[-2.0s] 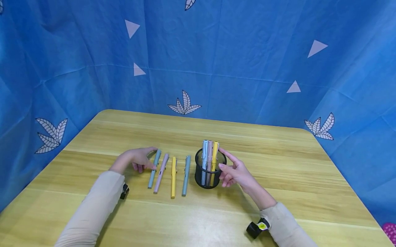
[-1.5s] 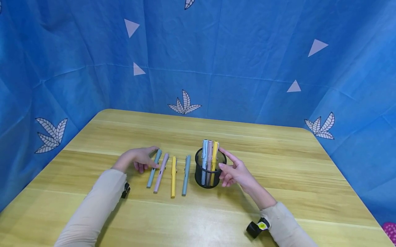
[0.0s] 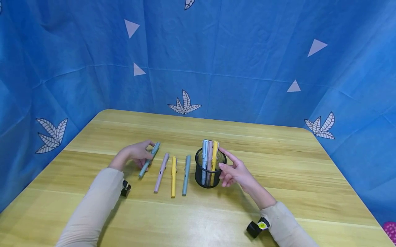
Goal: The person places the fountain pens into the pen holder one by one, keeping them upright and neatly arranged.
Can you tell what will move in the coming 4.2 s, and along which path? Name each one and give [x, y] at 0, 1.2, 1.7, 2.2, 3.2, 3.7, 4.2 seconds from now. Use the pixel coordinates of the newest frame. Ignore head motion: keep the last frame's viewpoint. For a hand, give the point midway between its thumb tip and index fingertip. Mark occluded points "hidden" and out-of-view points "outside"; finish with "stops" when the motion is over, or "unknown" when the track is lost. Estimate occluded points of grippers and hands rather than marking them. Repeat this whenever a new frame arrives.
gray-green fountain pen: [149, 160] [156, 151] [161, 150] [166, 147] [176, 146] [182, 144] [186, 141]
left hand: [156, 151] [160, 149] [166, 142] [171, 138] [183, 138] [188, 138] [193, 135]

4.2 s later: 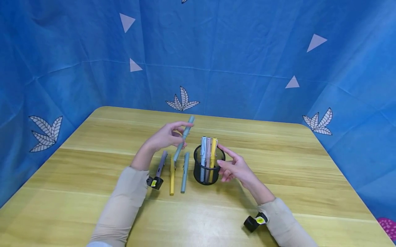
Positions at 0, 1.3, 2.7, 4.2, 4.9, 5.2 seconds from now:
gray-green fountain pen: [184, 139] [190, 131] [201, 129] [206, 138] stops
left hand: [191, 133] [198, 127] [207, 122] [212, 134] [209, 129] [211, 130]

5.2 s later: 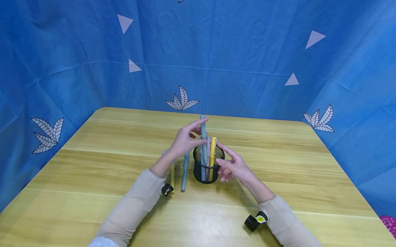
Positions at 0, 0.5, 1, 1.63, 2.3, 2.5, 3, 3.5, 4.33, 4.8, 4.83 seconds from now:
gray-green fountain pen: [204, 140] [203, 144] [200, 148] [200, 151] [200, 156] [200, 156] [200, 158] stops
left hand: [209, 129] [207, 131] [204, 132] [203, 136] [204, 141] [204, 142] [203, 142] [203, 142] [196, 141] stops

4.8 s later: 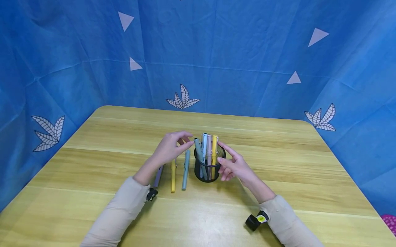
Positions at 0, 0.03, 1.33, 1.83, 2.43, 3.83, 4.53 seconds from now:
left hand: [194, 140] [194, 140] [183, 143] [180, 143] [175, 144] [167, 149] [166, 155]

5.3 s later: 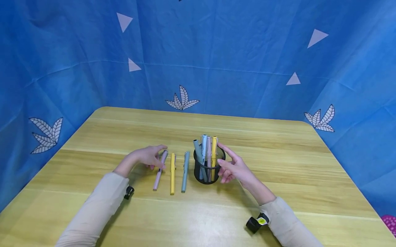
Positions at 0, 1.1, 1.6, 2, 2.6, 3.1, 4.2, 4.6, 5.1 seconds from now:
lilac fountain pen: [160, 170] [159, 170] [156, 170] [156, 168] [161, 162] [166, 159] [181, 141] [184, 137] [187, 137]
left hand: [169, 157] [167, 160] [167, 158] [168, 155] [174, 149] [181, 144] [184, 123] [186, 121] [187, 120]

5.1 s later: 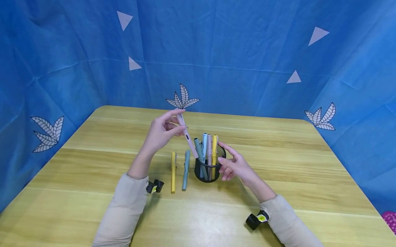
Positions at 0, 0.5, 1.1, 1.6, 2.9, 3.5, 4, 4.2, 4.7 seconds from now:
lilac fountain pen: [187, 136] [195, 140] [198, 147] [198, 146] [200, 157] stops
left hand: [187, 118] [195, 125] [199, 132] [199, 131] [196, 138] [191, 139] [187, 141] [186, 142] [183, 144]

